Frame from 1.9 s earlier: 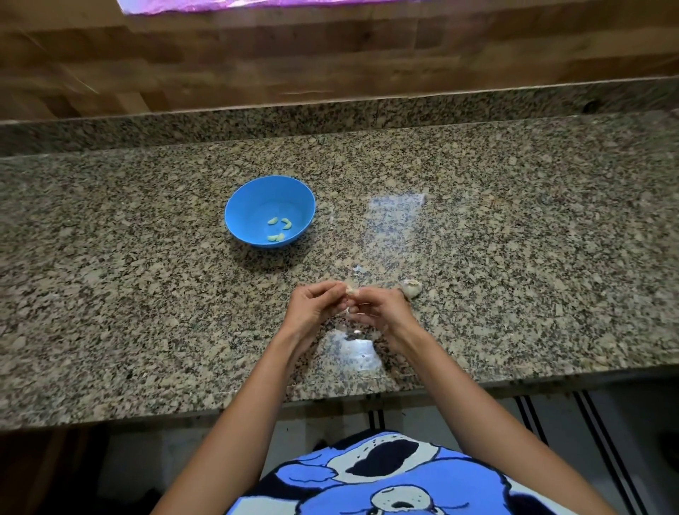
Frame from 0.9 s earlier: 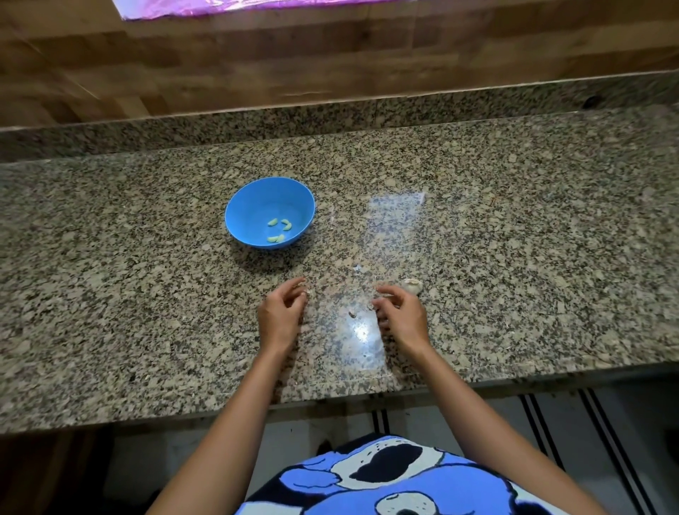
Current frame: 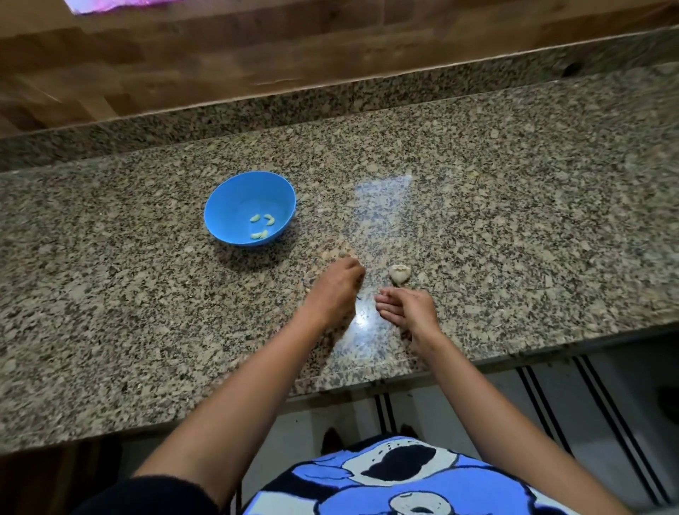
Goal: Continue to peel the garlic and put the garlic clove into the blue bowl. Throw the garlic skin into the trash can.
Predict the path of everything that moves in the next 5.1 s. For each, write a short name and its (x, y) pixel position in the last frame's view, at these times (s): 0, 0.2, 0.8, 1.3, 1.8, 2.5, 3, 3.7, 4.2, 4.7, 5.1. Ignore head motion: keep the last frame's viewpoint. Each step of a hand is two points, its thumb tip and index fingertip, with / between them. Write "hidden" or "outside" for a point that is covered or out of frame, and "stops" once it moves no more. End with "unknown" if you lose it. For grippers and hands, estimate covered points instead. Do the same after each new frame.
bits of garlic skin: hidden hidden (352, 305) (361, 313) (413, 317) (309, 329) outside outside outside outside hidden
left hand: (358, 272)/(363, 268) (366, 314)/(372, 295) (343, 310)/(346, 303) (361, 319)/(357, 281) (369, 336)/(359, 294) (282, 340)/(289, 336) outside outside outside outside outside
right hand: (387, 290)/(380, 290) (387, 289)/(379, 291) (366, 301)/(358, 306) (362, 316)/(359, 316) (418, 311)/(414, 308) (308, 323)/(306, 321) outside outside outside outside outside

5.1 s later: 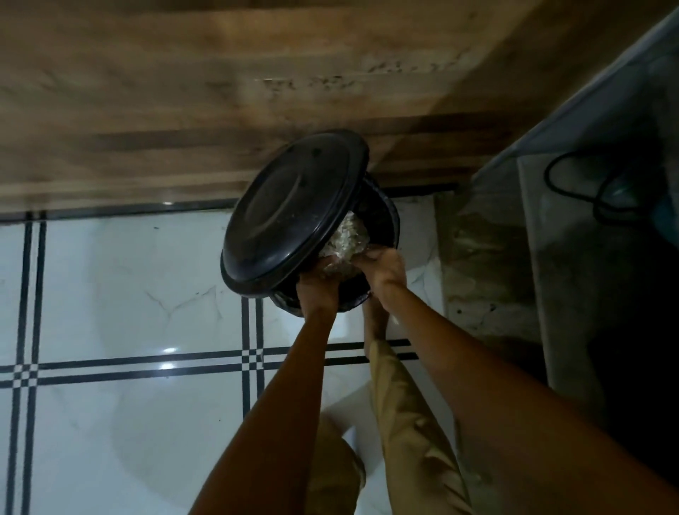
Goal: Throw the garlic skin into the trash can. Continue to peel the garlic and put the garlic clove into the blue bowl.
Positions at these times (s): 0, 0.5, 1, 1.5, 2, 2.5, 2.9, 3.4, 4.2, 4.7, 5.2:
left hand: (336, 265)/(326, 257) (338, 297)/(323, 262) (544, 468)/(556, 427) unknown
right hand: (345, 253)/(355, 260) (398, 230)/(348, 249) (609, 458)/(601, 478) unknown

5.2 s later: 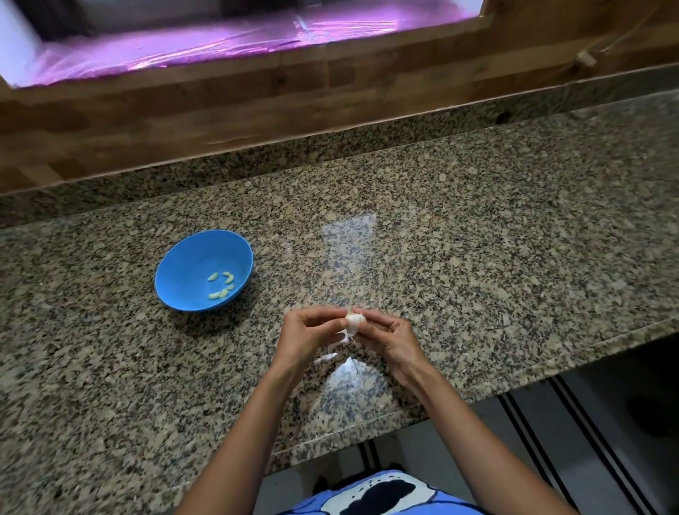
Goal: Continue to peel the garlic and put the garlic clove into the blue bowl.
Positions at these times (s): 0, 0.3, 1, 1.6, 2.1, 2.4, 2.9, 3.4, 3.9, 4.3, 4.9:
white garlic bulb: (354, 322) (349, 321) (340, 320) (356, 324) (363, 329) stops
garlic clove: hidden hidden hidden (313, 326) (302, 336) hidden hidden hidden (313, 346) (312, 339) (308, 338)
left hand: (347, 324)/(346, 313) (341, 321)/(343, 312) (331, 332)/(332, 316) (316, 329)/(312, 324) (303, 332)/(304, 328) (302, 338)/(301, 340) (294, 336)/(295, 339) (299, 331)/(297, 343) (313, 341)/(317, 345) (310, 341)/(311, 356) (298, 338)/(302, 329)
right hand: (356, 328)/(352, 311) (353, 325)/(348, 310) (341, 325)/(340, 311) (352, 328)/(355, 313) (354, 315)/(359, 293) (324, 355)/(322, 360) (327, 353)/(326, 361) (328, 352)/(325, 359) (315, 346)/(313, 346) (316, 336)/(311, 338) (312, 343)/(308, 348)

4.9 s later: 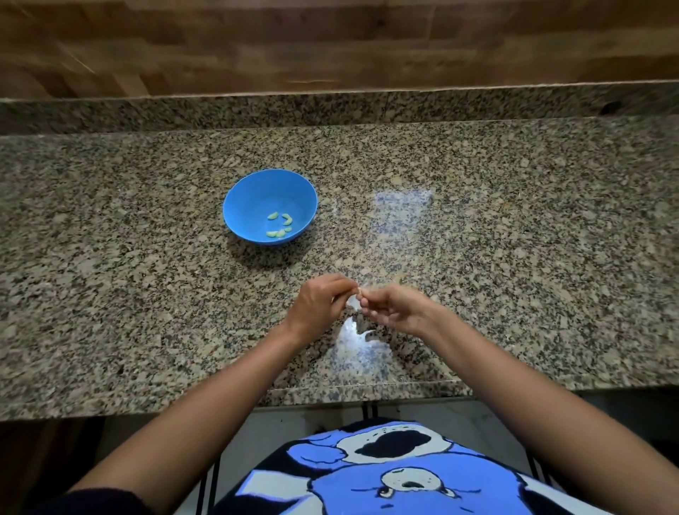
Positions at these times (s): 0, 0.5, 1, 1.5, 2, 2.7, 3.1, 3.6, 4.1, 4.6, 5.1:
garlic clove: (359, 292) (357, 292) (360, 287) (365, 289) (362, 291) (372, 291) (369, 299) (363, 301) (357, 299) (364, 300) (354, 294)
left hand: (348, 291)/(354, 283) (356, 297)/(362, 304) (357, 293)/(362, 297) (357, 291)/(361, 294) (362, 289)/(361, 293) (348, 295)/(352, 296) (355, 299)/(348, 297) (357, 303)/(360, 291) (354, 303)/(353, 290) (360, 305)/(360, 297) (353, 298)/(352, 292)
right hand: (362, 297)/(358, 301) (365, 287)/(363, 297) (366, 287)/(360, 281) (368, 290)/(363, 293) (360, 292)/(355, 300) (373, 289)/(368, 296) (373, 298)/(367, 312) (369, 301)/(365, 316) (359, 301)/(357, 300) (366, 299)/(359, 306) (379, 292)/(370, 306)

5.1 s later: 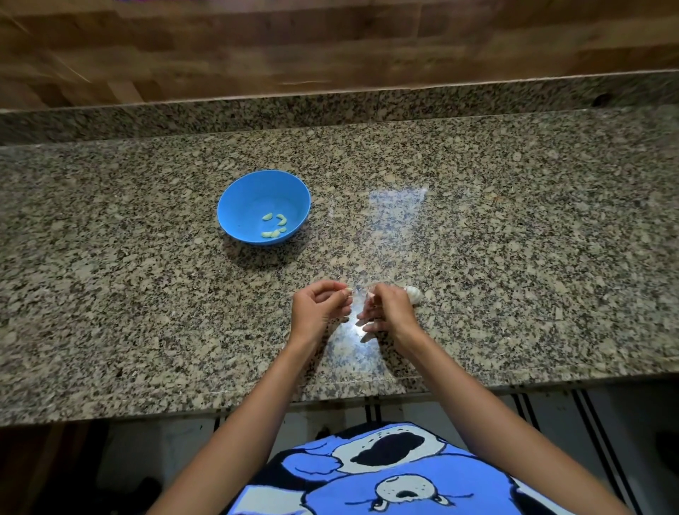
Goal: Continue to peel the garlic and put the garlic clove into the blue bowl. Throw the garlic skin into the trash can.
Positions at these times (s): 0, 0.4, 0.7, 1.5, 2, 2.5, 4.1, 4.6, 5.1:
garlic clove: (349, 291) (353, 292) (354, 294) (314, 285) (291, 280) stops
bits of garlic skin: (370, 295) (361, 301) (354, 305) (359, 319) (367, 313) (324, 325) outside outside hidden
left hand: (347, 296)/(346, 289) (351, 300)/(352, 288) (352, 296)/(347, 284) (326, 282)/(336, 269) (341, 350)/(349, 337) (294, 340)/(297, 338) outside outside outside
right hand: (373, 289)/(364, 303) (357, 291)/(350, 293) (356, 296)/(352, 297) (383, 306)/(378, 296) (374, 311)/(371, 305) (324, 326)/(323, 323) outside outside outside

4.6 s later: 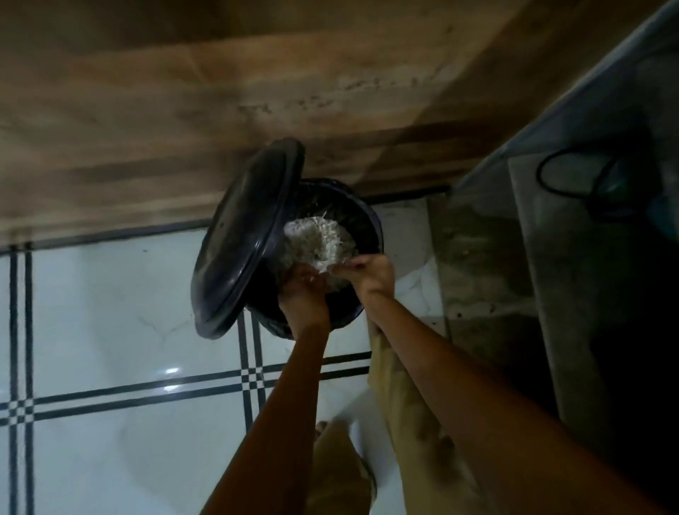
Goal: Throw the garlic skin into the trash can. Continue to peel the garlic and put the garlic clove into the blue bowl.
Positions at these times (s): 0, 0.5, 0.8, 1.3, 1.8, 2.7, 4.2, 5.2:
left hand: (310, 275)/(311, 276) (304, 266)/(304, 263) (359, 337)/(348, 305) unknown
right hand: (329, 264)/(337, 269) (336, 248)/(345, 264) (361, 280)/(363, 269) unknown

